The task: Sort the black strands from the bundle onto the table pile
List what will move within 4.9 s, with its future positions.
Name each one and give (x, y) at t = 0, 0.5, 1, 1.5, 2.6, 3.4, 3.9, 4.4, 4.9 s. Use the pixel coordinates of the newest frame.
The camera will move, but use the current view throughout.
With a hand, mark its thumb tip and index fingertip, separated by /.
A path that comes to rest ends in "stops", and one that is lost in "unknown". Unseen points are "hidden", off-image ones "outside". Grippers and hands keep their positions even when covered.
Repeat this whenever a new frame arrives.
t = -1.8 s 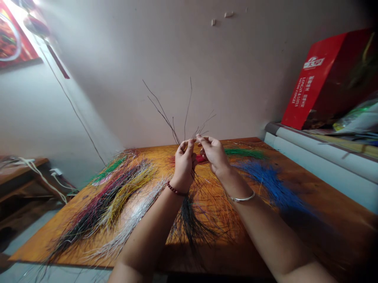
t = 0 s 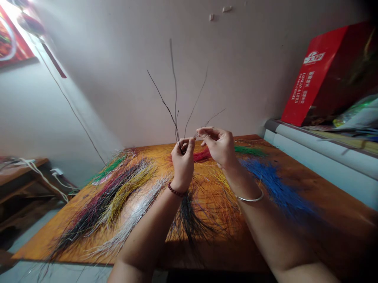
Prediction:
bunch of black strands: (179, 142) (171, 139) (162, 140) (155, 141) (164, 140) (177, 140) (183, 141) (135, 141) (113, 141)
single black strand: (197, 135) (230, 119) (234, 115) (220, 114) (216, 117) (235, 123) (233, 115) (223, 123) (175, 184)
left hand: (194, 139)/(195, 144) (188, 136)/(189, 141) (178, 131)/(180, 135) (168, 129)/(169, 130) (181, 134)/(179, 137) (190, 142)/(188, 147) (193, 147)/(190, 150) (150, 132)/(151, 138) (133, 127)/(133, 135)
right hand: (198, 131)/(197, 132) (260, 105)/(257, 106) (277, 101)/(272, 101) (254, 108)/(253, 108) (240, 112)/(240, 114) (247, 109)/(243, 113) (251, 107)/(248, 108) (233, 113)/(227, 116) (175, 179)/(179, 185)

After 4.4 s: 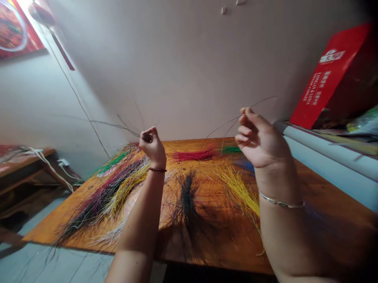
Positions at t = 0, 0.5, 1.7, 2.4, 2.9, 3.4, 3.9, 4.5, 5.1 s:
bunch of black strands: (141, 136) (120, 134) (183, 134) (175, 133) (149, 130) (151, 129) (171, 124) (193, 135) (183, 127)
single black strand: (232, 121) (178, 181) hidden hidden hidden hidden hidden hidden hidden
single black strand: hidden hidden (208, 122) (247, 112) (282, 109) (205, 140) (209, 126) (219, 118) (230, 122)
left hand: (156, 128)/(156, 133) (140, 121)/(139, 129) (205, 137)/(201, 144) (193, 130)/(193, 137) (169, 122)/(168, 128) (172, 123)/(171, 130) (184, 129)/(181, 137) (203, 141)/(203, 149) (188, 130)/(190, 140)
right hand: (243, 111)/(236, 114) (177, 176)/(181, 182) (205, 128)/(202, 129) (250, 109)/(247, 110) (351, 91)/(337, 98) (205, 142)/(205, 143) (206, 130)/(204, 132) (216, 122)/(212, 123) (229, 122)/(227, 125)

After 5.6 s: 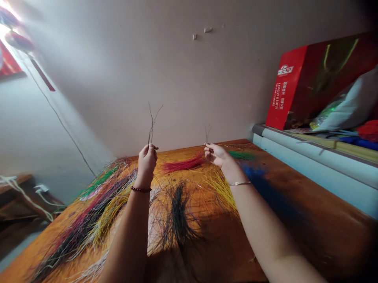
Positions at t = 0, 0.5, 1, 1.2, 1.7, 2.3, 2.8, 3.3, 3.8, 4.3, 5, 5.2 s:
bunch of black strands: (150, 141) (167, 142) (177, 144) (183, 145) (185, 146) (186, 146) (187, 145) (189, 145) (193, 144) (196, 148) (204, 145) (206, 147)
single black strand: (207, 141) (202, 135) (195, 134) (197, 134) (200, 134) (205, 133) (211, 130) (219, 127) (233, 123) (204, 135) hidden hidden
left hand: (155, 143)/(156, 150) (166, 142)/(171, 151) (178, 146)/(178, 155) (183, 148)/(184, 156) (184, 150)/(186, 156) (184, 150)/(187, 158) (184, 150)/(186, 158) (185, 151)/(188, 159) (188, 152)/(190, 160) (191, 153)/(190, 163) (190, 157)/(191, 163) (195, 161)/(196, 175)
right hand: (204, 144)/(207, 145) (202, 138)/(200, 139) (193, 142)/(192, 137) (192, 140)/(193, 136) (192, 137)/(189, 137) (196, 133)/(194, 136) (204, 128)/(201, 133) (210, 124)/(207, 131) (225, 118)/(220, 123) (193, 134)/(192, 136) (205, 130)/(213, 143) (207, 130)/(215, 145)

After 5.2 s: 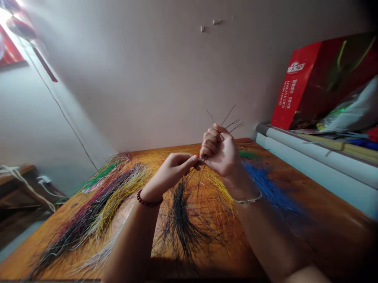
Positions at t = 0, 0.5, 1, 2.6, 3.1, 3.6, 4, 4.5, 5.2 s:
bunch of black strands: (213, 143) (220, 144) (220, 148) hidden hidden hidden hidden hidden hidden
left hand: (201, 157)/(200, 171) (212, 175)/(209, 184) (216, 171)/(213, 181) (177, 219)/(174, 218) (121, 195)/(119, 194) (102, 201)/(100, 204) (98, 198)/(96, 201) (93, 199)/(93, 197) (98, 209)/(97, 209)

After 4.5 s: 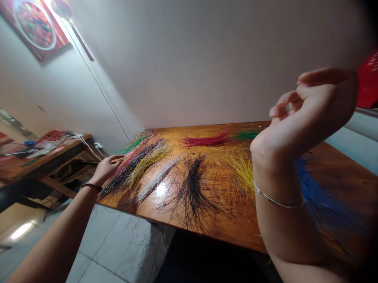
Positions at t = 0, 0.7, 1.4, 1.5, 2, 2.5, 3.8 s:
single red strand: hidden (127, 164) (136, 151) (152, 163) (190, 132) (217, 137) (202, 143)
left hand: (125, 160)/(125, 159) (129, 168)/(128, 169) (148, 167)/(150, 169) (158, 173)/(161, 176) (174, 194)/(173, 198) (218, 202)/(218, 206) (130, 165)/(129, 166)
right hand: (313, 93)/(300, 92) (310, 94)/(304, 99) (155, 165)/(152, 161) (152, 168)/(152, 171) (190, 127)/(190, 132) (219, 138)/(221, 140) (202, 143)/(204, 146)

